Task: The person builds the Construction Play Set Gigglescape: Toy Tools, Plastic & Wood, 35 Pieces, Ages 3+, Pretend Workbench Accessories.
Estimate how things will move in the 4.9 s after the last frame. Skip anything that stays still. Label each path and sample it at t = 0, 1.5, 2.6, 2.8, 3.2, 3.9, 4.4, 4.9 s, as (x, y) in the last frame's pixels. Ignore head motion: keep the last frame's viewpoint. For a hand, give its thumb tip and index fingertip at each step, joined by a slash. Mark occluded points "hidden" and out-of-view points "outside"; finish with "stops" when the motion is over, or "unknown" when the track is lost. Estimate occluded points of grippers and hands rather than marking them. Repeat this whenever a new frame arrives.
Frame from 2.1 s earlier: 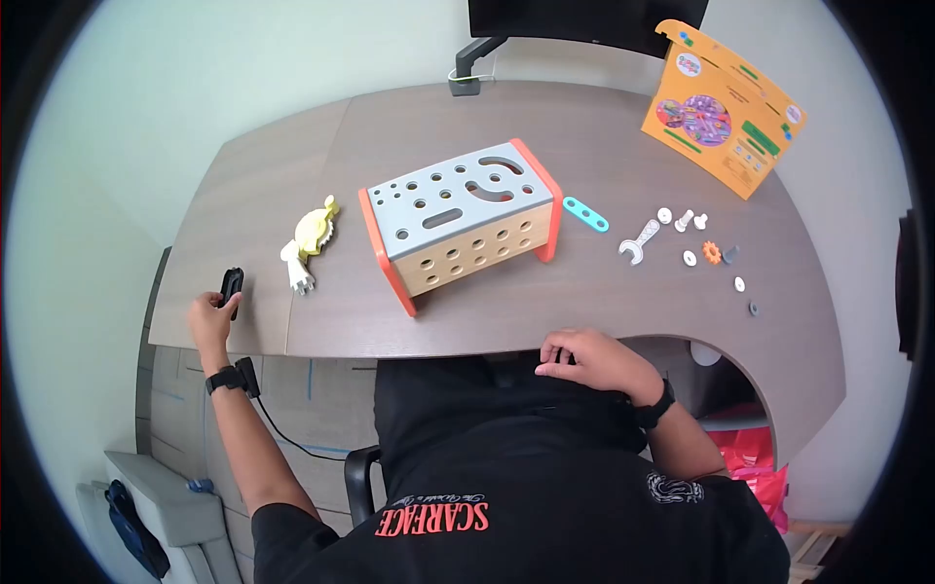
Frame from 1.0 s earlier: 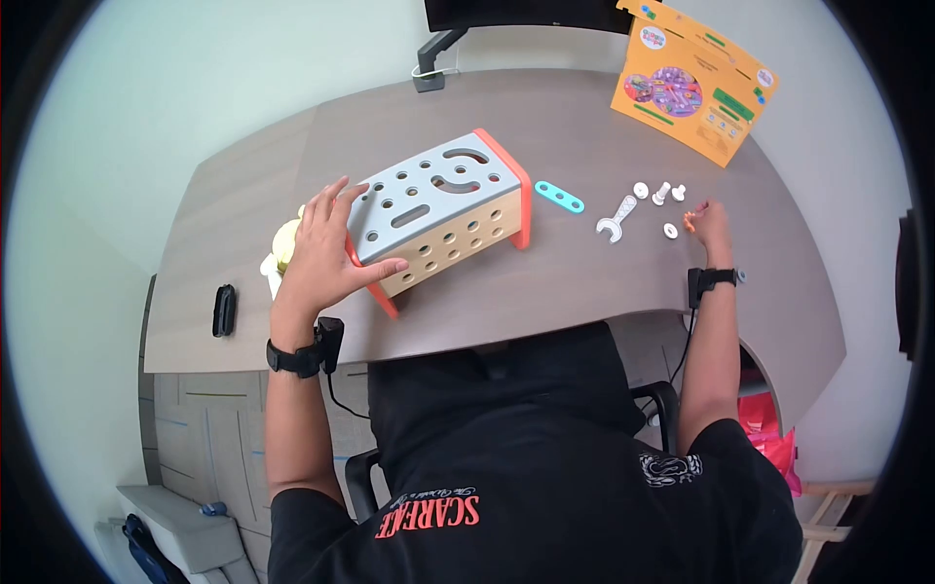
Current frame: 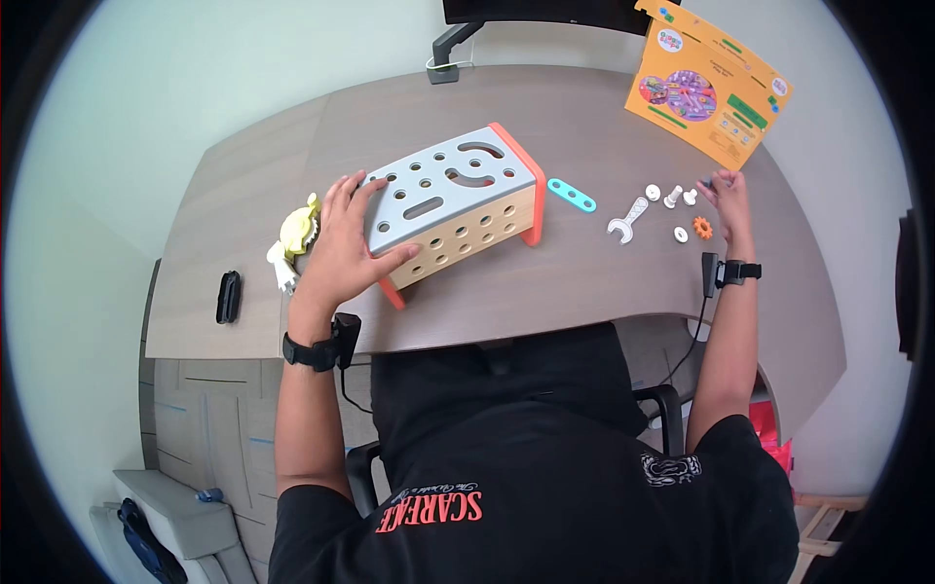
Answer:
wooden toy workbench with orange ends: (450, 209) hidden (441, 209) (440, 206) (436, 204) (442, 183) (477, 214) (489, 221)
gray toy bolt: (707, 182) (494, 234) hidden hidden hidden (392, 161) (437, 179) (449, 187)
gray toy nut: (749, 282) (749, 282) (749, 282) (749, 282) (724, 259) (664, 212) (526, 200) (478, 185)
right hand: (713, 169)/(713, 171) (493, 254)/(498, 237) (613, 180)/(618, 203) (715, 211)/(723, 212) (738, 272)/(743, 268) (662, 193)/(653, 200) (528, 204)/(530, 196) (473, 202)/(480, 190)

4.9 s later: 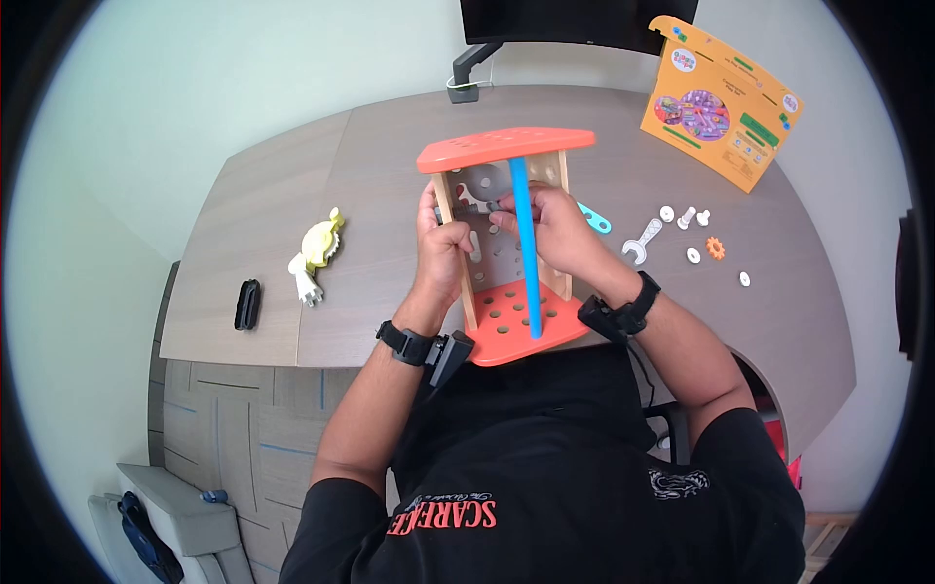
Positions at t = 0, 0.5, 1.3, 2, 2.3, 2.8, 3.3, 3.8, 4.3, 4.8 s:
gray toy nut: (494, 207) (476, 208) (471, 208) (465, 212) (464, 212) (463, 212) stops
right hand: (490, 222)/(497, 211) (472, 219)/(473, 194) (471, 175)/(479, 223) (463, 185)/(472, 223) (472, 189)/(479, 232) (469, 190)/(477, 232) (466, 188)/(465, 222) (464, 204)/(474, 224) (465, 190)/(465, 214) (458, 194)/(457, 217)

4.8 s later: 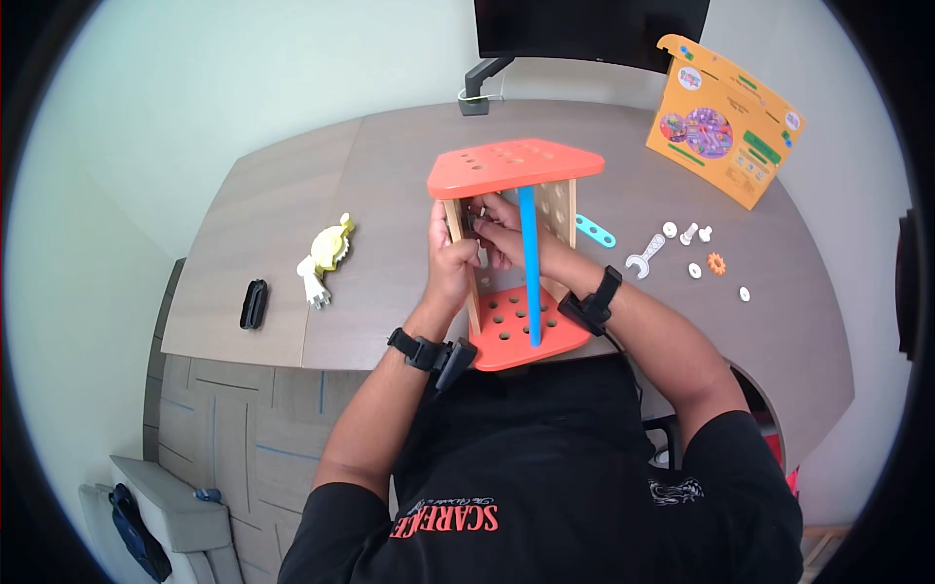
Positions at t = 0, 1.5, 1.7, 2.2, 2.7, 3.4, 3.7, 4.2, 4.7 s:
wooden toy workbench with orange ends: (514, 250) (517, 250) (518, 249) (517, 249) (520, 243) (447, 205) (456, 219) (466, 224) (472, 226)
left hand: (473, 249)/(476, 192) (478, 252)/(477, 190) (476, 248)/(472, 191) (477, 246)/(472, 191) (488, 235)/(455, 184) (497, 243)/(505, 174) (491, 250)/(522, 196) (498, 254)/(528, 203) (531, 274)/(531, 203)
right hand: (472, 205)/(469, 227) (473, 212)/(469, 230) (471, 212)/(466, 227) (469, 212)/(470, 239) (498, 207)/(483, 234) (557, 247)/(563, 202) (543, 252)/(548, 196) (543, 254)/(559, 184) (552, 250)/(559, 186)

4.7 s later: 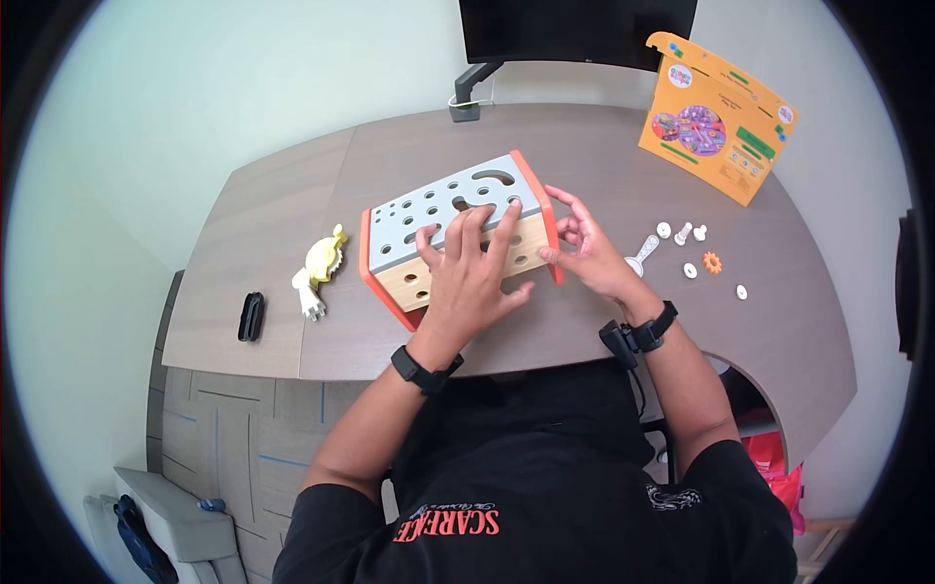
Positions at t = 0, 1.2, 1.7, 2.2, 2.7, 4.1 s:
wooden toy workbench with orange ends: (459, 235) (483, 244) (483, 245) (485, 245) (485, 244) hidden
long white toy bolt: (682, 234) (682, 234) (682, 234) (678, 231) (679, 255) (689, 227)
left hand: (519, 281)/(516, 210) (466, 276)/(422, 212) stops
right hand: (539, 257)/(546, 192) (553, 237)/(550, 210) (674, 196)/(681, 183) (684, 216)/(676, 217) (673, 251)/(673, 239) (693, 231)/(696, 214)

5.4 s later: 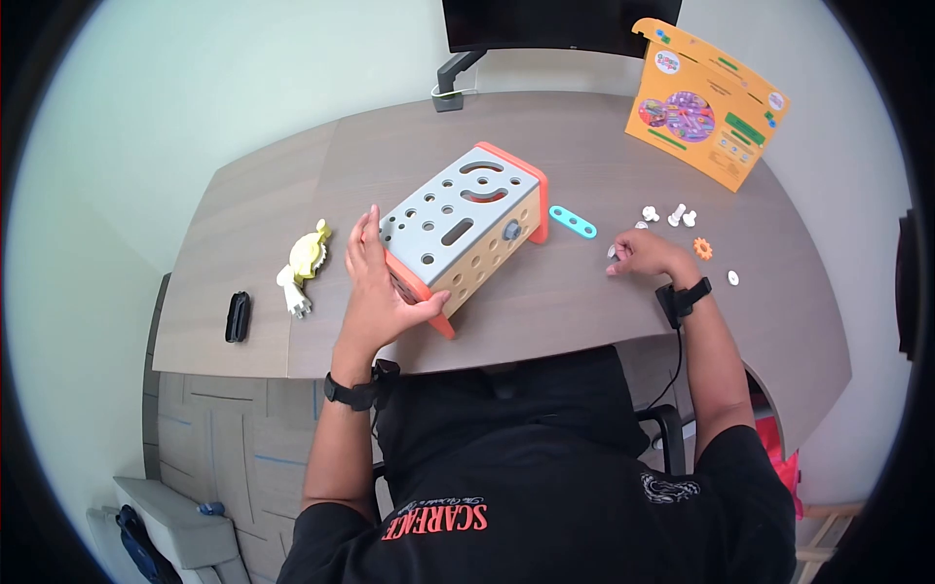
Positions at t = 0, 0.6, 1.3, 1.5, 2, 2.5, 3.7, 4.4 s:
left hand: (447, 297)/(376, 209) (442, 296)/(392, 228) (442, 296)/(392, 228) unknown
right hand: (610, 275)/(631, 259) (658, 284)/(680, 263) (701, 254)/(712, 243) (701, 234)/(710, 217) (692, 221)/(696, 212) (693, 220)/(698, 205) (674, 213)/(682, 213) (693, 246)/(712, 235)

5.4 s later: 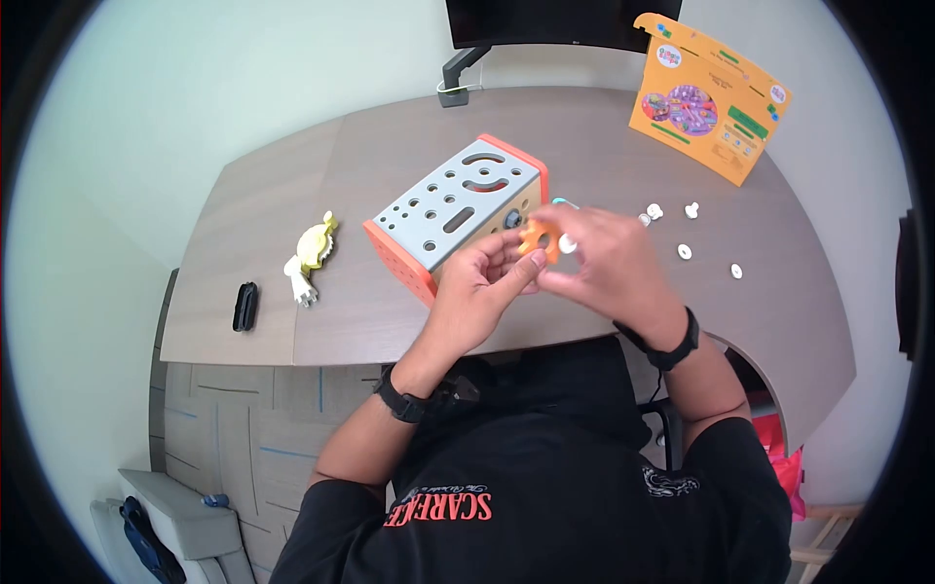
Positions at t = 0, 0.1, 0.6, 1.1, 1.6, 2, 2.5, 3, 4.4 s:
orange toy gear: (539, 241) (520, 254) (503, 229) (512, 231) (522, 240) (521, 247) (522, 249) (503, 269) (478, 252)
long white toy bolt: (567, 244) (544, 262) (568, 236) (536, 239) (516, 247) (507, 244) (519, 249) (497, 259) (490, 255)
left hand: (537, 252)/(542, 238) (526, 258)/(533, 246) (493, 237)/(504, 216) (502, 240)/(509, 214) (518, 264)/(516, 231) (519, 293)/(516, 238) (475, 301)/(505, 249) (432, 227)/(400, 182) (455, 254)/(405, 195)
right hand: (532, 265)/(540, 217) (520, 275)/(524, 230) (554, 244)/(542, 224) (537, 251)/(547, 230) (519, 260)/(520, 220) (522, 265)/(509, 227) (519, 268)/(502, 242) (503, 280)/(492, 267) (484, 268)/(509, 257)

